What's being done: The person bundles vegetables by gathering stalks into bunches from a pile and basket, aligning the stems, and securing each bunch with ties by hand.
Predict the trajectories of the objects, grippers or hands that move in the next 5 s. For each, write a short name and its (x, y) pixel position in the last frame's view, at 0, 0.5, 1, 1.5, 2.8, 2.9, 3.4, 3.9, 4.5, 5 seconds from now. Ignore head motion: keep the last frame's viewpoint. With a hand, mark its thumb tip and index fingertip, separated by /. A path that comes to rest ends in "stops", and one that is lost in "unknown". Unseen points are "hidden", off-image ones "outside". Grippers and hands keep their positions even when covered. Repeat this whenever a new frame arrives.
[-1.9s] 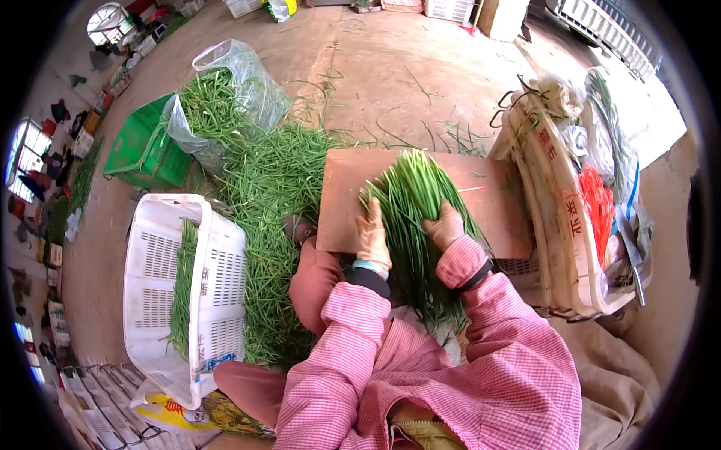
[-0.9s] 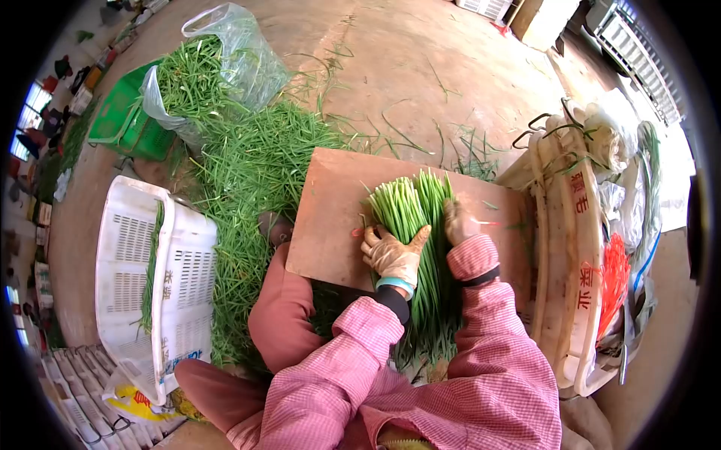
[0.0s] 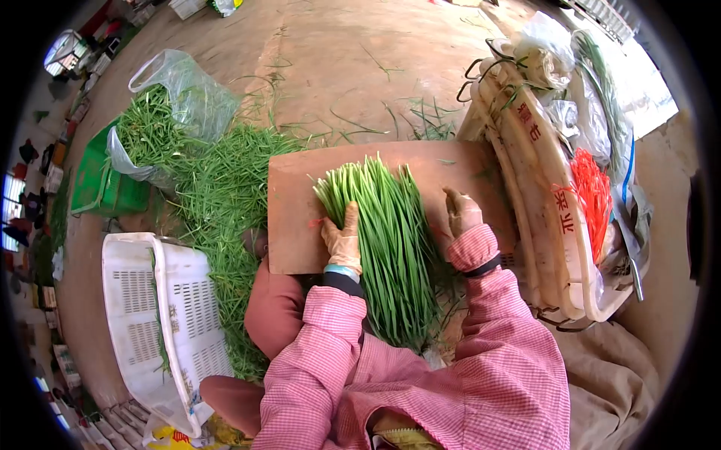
bunch of green chives: (383, 242) (387, 238) (380, 230) (374, 217) (380, 235) (381, 234) (379, 236) (382, 247) (380, 248) (377, 251)
red plastic tie: (317, 223) (319, 215) (331, 203) (414, 210) (334, 198) (335, 201) (348, 208) (332, 208) stops
left hand: (353, 207)/(326, 216) (325, 214)/(327, 212) (340, 198)/(345, 204) (394, 213)/(328, 211) (329, 208)/(336, 201) (338, 209)/(336, 202) (334, 210)/(331, 210) (338, 213)/(339, 209) (339, 213)/(340, 207) (341, 208)/(339, 203)
right hand: (447, 200)/(449, 188) (461, 215)/(461, 212) (412, 188)/(415, 190) (396, 238)/(401, 216) (405, 180)/(402, 177) (406, 181)/(403, 180) (352, 212)/(349, 208) (344, 213)/(332, 192) stops

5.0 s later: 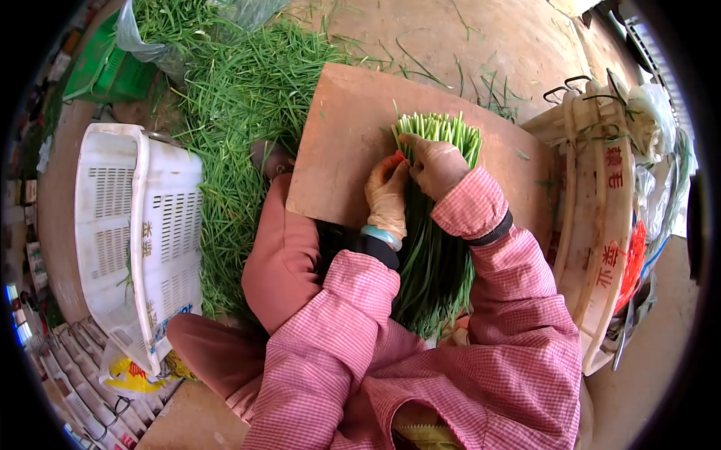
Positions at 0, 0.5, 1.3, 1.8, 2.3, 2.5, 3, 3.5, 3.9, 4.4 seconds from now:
bunch of green chives: (430, 231) (431, 231) (437, 217) (427, 229) (428, 231) (431, 226) (432, 226) (442, 224) (437, 228) (538, 275)
red plastic tie: (401, 157) (404, 163) (441, 171) (429, 176) (430, 178) (434, 181) (441, 184) (440, 185) (437, 192) (479, 232)
left hand: (402, 162)/(400, 154) (403, 166)/(400, 158) (410, 160)/(410, 150) (396, 167)/(394, 162) (399, 171)/(397, 161) (405, 179)/(397, 178) (433, 183)/(424, 180) (463, 194)/(398, 154) (462, 218)/(408, 174) (484, 239)/(534, 231)
right hand: (414, 167)/(403, 136) (416, 169)/(402, 141) (502, 162)/(494, 162) (492, 222)/(491, 215) (495, 373)/(483, 369) (445, 233)/(501, 173) (438, 216)/(463, 178) (473, 196)/(471, 176) (462, 193)/(451, 190) (486, 212)/(488, 209)

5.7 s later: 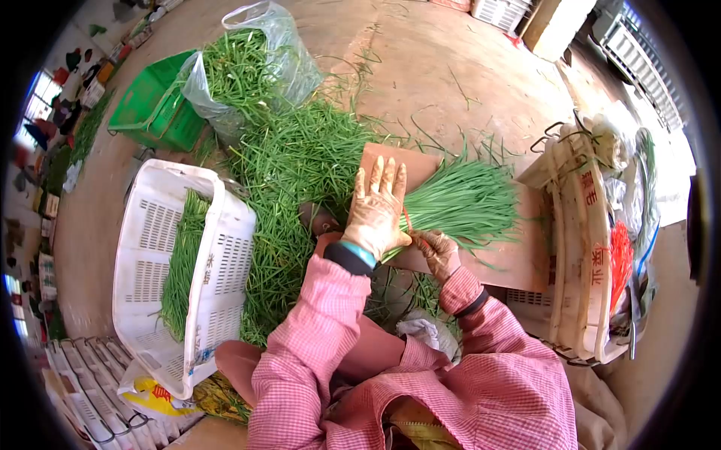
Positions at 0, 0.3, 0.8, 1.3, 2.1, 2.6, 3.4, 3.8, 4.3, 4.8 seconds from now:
bunch of green chives: (445, 210) (454, 208) (458, 206) (463, 205) (446, 207) (452, 211) (449, 209) (453, 209) stops
red plastic tie: (408, 220) (417, 238) (411, 211) (439, 200) (403, 237) (407, 243) stops
left hand: (408, 238)/(398, 166) (404, 240)/(400, 199) (411, 237)/(403, 221) (413, 240)/(402, 204) (416, 253)/(401, 226) (417, 256)/(404, 223) (417, 257)/(407, 222) (417, 254)/(409, 218) (418, 255)/(407, 218) (416, 253)/(411, 224)
right hand: (416, 242)/(411, 233) (424, 238)/(419, 246) (416, 187)/(409, 199) (436, 203)/(423, 210) (476, 196)/(474, 195) (499, 216)/(496, 217) (480, 193)/(476, 185) (485, 190)/(485, 186) (482, 194)/(483, 188) (520, 200)/(521, 193)

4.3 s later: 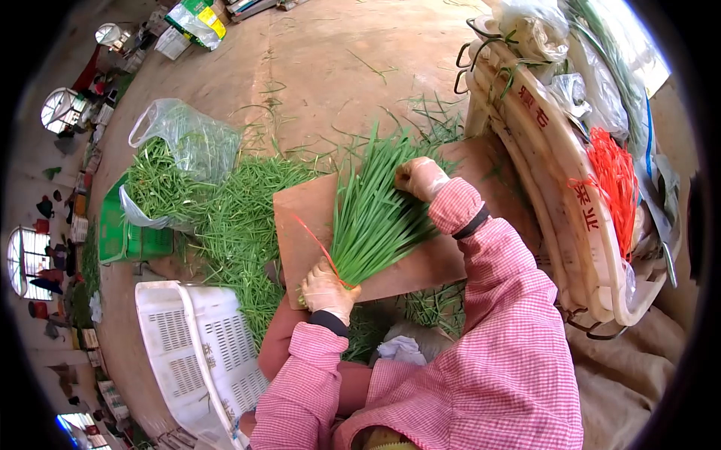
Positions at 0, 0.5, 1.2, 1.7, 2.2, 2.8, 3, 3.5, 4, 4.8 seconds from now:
bunch of green chives: (372, 220) (378, 220) (376, 218) (374, 215) (374, 217) (302, 257) (200, 323) (184, 447) outside outside
red plastic tie: (341, 280) (338, 279) (337, 277) (336, 273) (337, 274) (250, 297) (168, 361) outside outside outside
left hand: (355, 286)/(324, 258) (352, 285)/(330, 262) (352, 285)/(323, 262) (355, 285)/(325, 261) (355, 286)/(325, 261) (243, 291)/(227, 266) (148, 342)/(143, 326) outside outside outside
right hand: (397, 189)/(398, 181) (448, 170)/(448, 160) (451, 213)/(452, 203) (433, 173)/(430, 170) (421, 174)/(423, 174) (509, 212)/(519, 200) (489, 188)/(499, 166) outside/(221, 438) outside outside

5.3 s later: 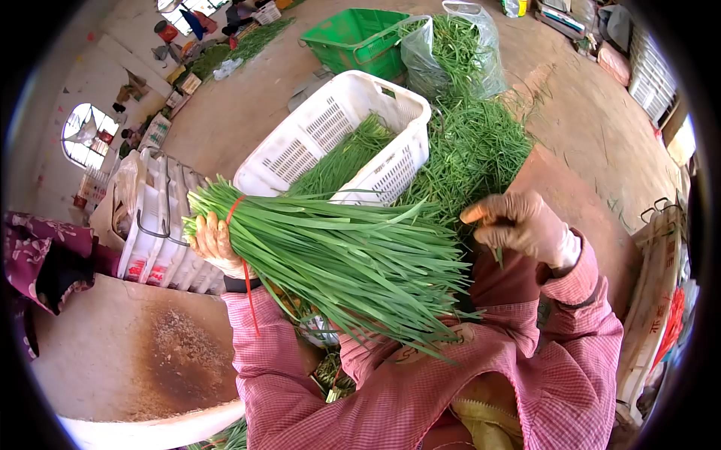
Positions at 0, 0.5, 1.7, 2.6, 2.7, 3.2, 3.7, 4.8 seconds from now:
bunch of green chives: (321, 253) (317, 248) (323, 244) (311, 238) (310, 239) (312, 245) (298, 244) (310, 287)
red plastic tie: (234, 209) (236, 214) (241, 226) (239, 224) (239, 225) (238, 227) (236, 211) (355, 349)
left hand: (243, 222)/(221, 223) (244, 229)/(226, 222) (246, 235)/(232, 225) (240, 241)/(232, 224) (238, 242)/(231, 223) (240, 248)/(231, 230) (227, 228)/(221, 214) (291, 308)/(301, 284)
right hand: (480, 244)/(469, 215) (436, 226)/(446, 251) (415, 215)/(413, 220) (405, 241)/(390, 211) (395, 221)/(398, 222) (463, 277)/(443, 283) (438, 202)/(429, 182) (342, 297)/(323, 288)

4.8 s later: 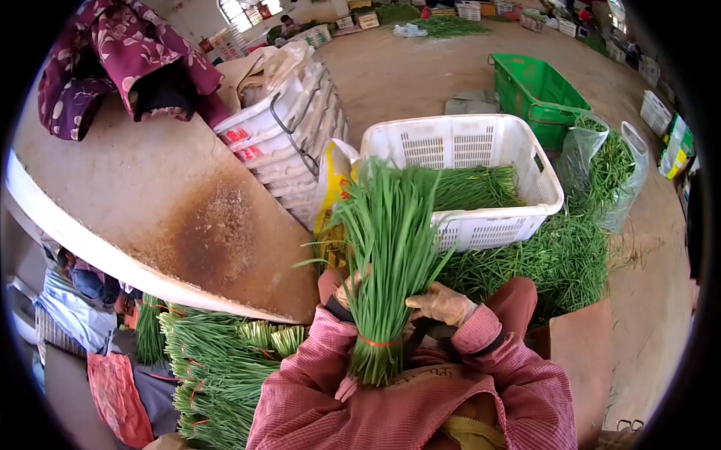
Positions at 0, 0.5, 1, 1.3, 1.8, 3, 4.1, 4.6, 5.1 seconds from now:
bunch of green chives: (385, 270) (378, 277) (365, 280) (367, 283) (369, 289) (283, 306) hidden hidden hidden
red plastic tie: (377, 343) (368, 354) (365, 352) (367, 352) (371, 355) (351, 378) hidden hidden hidden
left hand: (353, 273)/(374, 260) (371, 285)/(367, 266) (354, 277)/(353, 267) (351, 278)/(351, 267) (349, 282)/(341, 269) (294, 325)/(274, 289) (442, 302)/(453, 281) (465, 292)/(474, 277) (423, 263)/(427, 235)
right hand: (412, 301)/(396, 280) (519, 135)/(517, 130) (380, 252)/(374, 232) (381, 256)/(375, 234) (373, 279)/(375, 266) (333, 360)/(341, 312) (588, 376)/(590, 372) unknown

